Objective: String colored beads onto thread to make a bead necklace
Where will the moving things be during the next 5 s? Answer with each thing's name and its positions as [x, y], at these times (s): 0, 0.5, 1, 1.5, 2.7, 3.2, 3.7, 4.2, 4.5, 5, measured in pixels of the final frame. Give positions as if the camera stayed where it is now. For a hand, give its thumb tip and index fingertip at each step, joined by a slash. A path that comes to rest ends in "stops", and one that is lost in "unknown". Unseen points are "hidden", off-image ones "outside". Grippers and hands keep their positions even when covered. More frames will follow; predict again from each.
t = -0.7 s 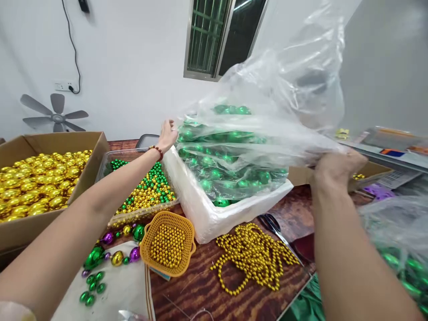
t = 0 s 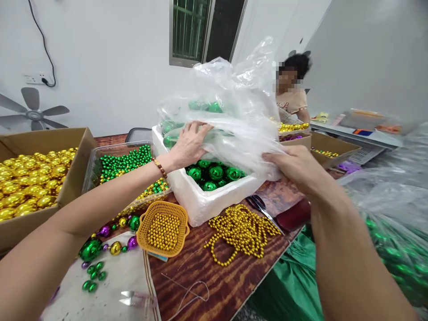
clear plastic bag of green beads: [224, 120] [220, 106] [222, 110] outside stops
long needle with thread: [179, 284] [179, 284] [179, 284] [179, 284] hidden outside outside outside outside outside
left hand: [206, 145]/[211, 129] [199, 129]/[200, 132] [210, 136]/[208, 126] [221, 175]/[220, 165] outside outside outside outside outside outside
right hand: [260, 153]/[264, 160] [237, 141]/[261, 103] [235, 136]/[233, 139] [253, 161]/[258, 143] [179, 277]/[178, 275] outside outside outside outside outside

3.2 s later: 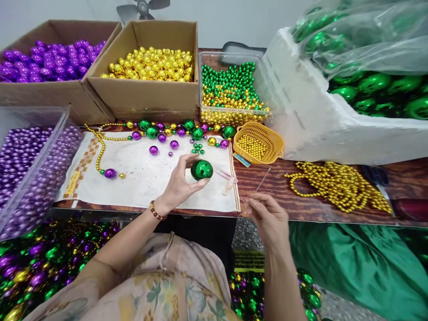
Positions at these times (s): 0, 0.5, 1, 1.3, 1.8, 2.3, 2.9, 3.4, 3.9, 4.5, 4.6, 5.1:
large green bead: [202, 170] [197, 167] [185, 149] [186, 146] [190, 151] [194, 164] [191, 167] [192, 169] [196, 171] [213, 182] [213, 183] [206, 183]
long needle with thread: [263, 181] [224, 183] [194, 183] [193, 182] [194, 180] [196, 184] [191, 183] [190, 186] [195, 182] [216, 165] [216, 165] [207, 169]
small light purple bead: [170, 153] [170, 153] [170, 153] [170, 153] [170, 153] [170, 153] [170, 153] [170, 153] [170, 153] [181, 150] [184, 149] [197, 145]
left hand: [208, 179]/[202, 155] [201, 175]/[200, 156] [179, 143]/[182, 134] [178, 136]/[183, 133] [182, 141]/[187, 137] [190, 162]/[190, 145] [182, 163]/[183, 144] [187, 166]/[187, 151] [197, 168]/[195, 158] [192, 143]/[193, 144] [195, 141]/[193, 143] [197, 143]/[201, 143]
right hand: [249, 199]/[252, 198] [216, 197]/[214, 195] [202, 205]/[197, 203] [200, 204]/[196, 202] [199, 200]/[195, 198] [198, 196]/[194, 194] [192, 191]/[187, 190] [192, 193]/[187, 195] [196, 186]/[193, 186] [217, 192]/[213, 196] [216, 192]/[212, 197] [212, 195]/[209, 198]

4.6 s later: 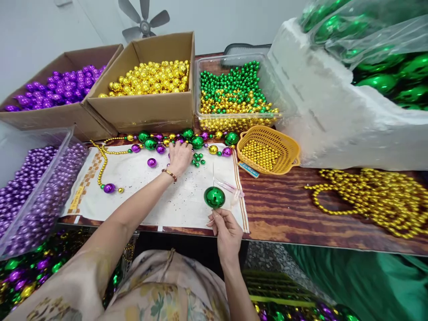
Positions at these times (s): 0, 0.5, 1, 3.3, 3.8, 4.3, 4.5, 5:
large green bead: [214, 197] [206, 197] [200, 202] [120, 186] stops
long needle with thread: [213, 178] [202, 183] [192, 185] hidden hidden [201, 184] [197, 187] [191, 185]
small light purple bead: [177, 161] [189, 158] [180, 164] [136, 184] stops
large gold bead: hidden hidden hidden hidden [143, 70] [185, 154] [183, 156] [178, 155]
left hand: [193, 151]/[192, 152] [189, 156]/[194, 155] [180, 164]/[184, 161] [137, 97]/[138, 97] [148, 74]/[145, 74] [187, 163]/[188, 145] [184, 163]/[184, 148] [178, 158]/[179, 146]
right hand: [214, 210]/[212, 214] [209, 214]/[207, 216] [201, 219]/[199, 221] unknown

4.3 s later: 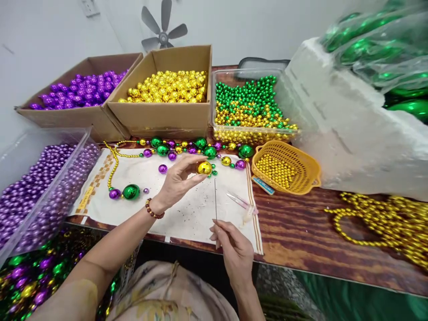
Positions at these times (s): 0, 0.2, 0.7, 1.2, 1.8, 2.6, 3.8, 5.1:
long needle with thread: [215, 198] [210, 201] [203, 198] [207, 200] [221, 184] [218, 194] [206, 200] [202, 191]
large gold bead: [205, 168] [202, 169] [197, 168] [205, 180] [220, 198] [220, 209] [211, 214] [208, 214]
small green bead: hidden hidden hidden hidden hidden [205, 169] [200, 182] [205, 203]
large purple bead: [163, 169] [163, 169] [163, 169] [163, 169] [163, 169] [163, 169] [163, 169] [191, 172]
left hand: [206, 176]/[208, 159] [202, 176]/[204, 161] [197, 171]/[199, 158] [207, 188]/[207, 170] [223, 205]/[222, 193] [207, 172]/[206, 170] [201, 181]/[205, 175] [191, 171]/[192, 163]
right hand: [217, 227]/[211, 222] [214, 229]/[208, 225] [208, 226]/[203, 222] [208, 221]/[203, 216] [216, 215]/[214, 213] [222, 222]/[219, 222] [216, 228]/[212, 227] [212, 228]/[209, 227]

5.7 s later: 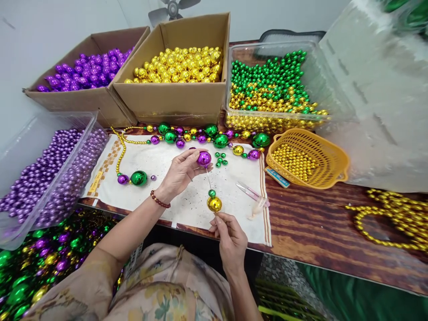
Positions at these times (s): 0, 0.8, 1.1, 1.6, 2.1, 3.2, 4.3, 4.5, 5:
long needle with thread: [209, 182] [213, 180] [229, 186] [229, 180] [228, 179] [212, 177] [237, 191] [263, 197] [293, 200]
large gold bead: [214, 203] [214, 193] [231, 198] [241, 198] [241, 198] [220, 206] [200, 213] [197, 211] [193, 207]
small green bead: [212, 193] [213, 185] [228, 191] [231, 194] [230, 192] [217, 192] hidden hidden hidden
large purple bead: [204, 159] [215, 171] [240, 178] [234, 182] [233, 179] [212, 177] [223, 206] [220, 207] [215, 204]
left hand: [201, 152]/[205, 152] [210, 166]/[216, 162] [229, 172]/[236, 167] [260, 112]/[264, 115] [274, 102]/[275, 97] [203, 148]/[208, 152] [243, 198]/[237, 208] [239, 201]/[234, 207] [233, 202]/[224, 207]
right hand: [218, 216]/[214, 217] [215, 210]/[210, 208] [228, 207]/[223, 208] [240, 207]/[232, 211] [239, 207]/[231, 209] [226, 217]/[222, 221] [238, 196]/[238, 195] [269, 195]/[267, 198] [268, 200]/[267, 200]

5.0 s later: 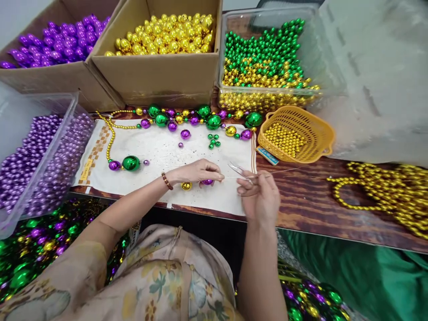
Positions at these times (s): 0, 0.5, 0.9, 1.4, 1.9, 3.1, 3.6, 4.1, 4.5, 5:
long needle with thread: [281, 173] [402, 228] [362, 207] [327, 190] [320, 189] [309, 184] [264, 162] [257, 163] [253, 172] [211, 173]
large gold bead: [187, 185] hidden hidden hidden hidden [153, 174] stops
large purple bead: [207, 181] [175, 176] hidden hidden hidden [172, 172] [172, 172] [172, 172] [172, 172] hidden
large green bead: hidden hidden hidden hidden hidden [250, 152] [236, 189] [234, 187] [220, 168] [203, 135]
left hand: [225, 179]/[217, 185] [183, 175]/[182, 176] [187, 176]/[190, 171] outside outside [253, 142]/[255, 145] [239, 202]/[245, 175] [233, 200]/[237, 176] [221, 177]/[223, 157] [196, 129]/[201, 122]
right hand: [258, 174]/[257, 175] [373, 217]/[374, 221] [416, 236]/[409, 234] [304, 205]/[287, 199] [302, 206]/[288, 200] [284, 202]/[278, 196] [247, 170]/[244, 171] [252, 176]/[248, 173] [241, 185]/[238, 181] [217, 201]/[212, 197]

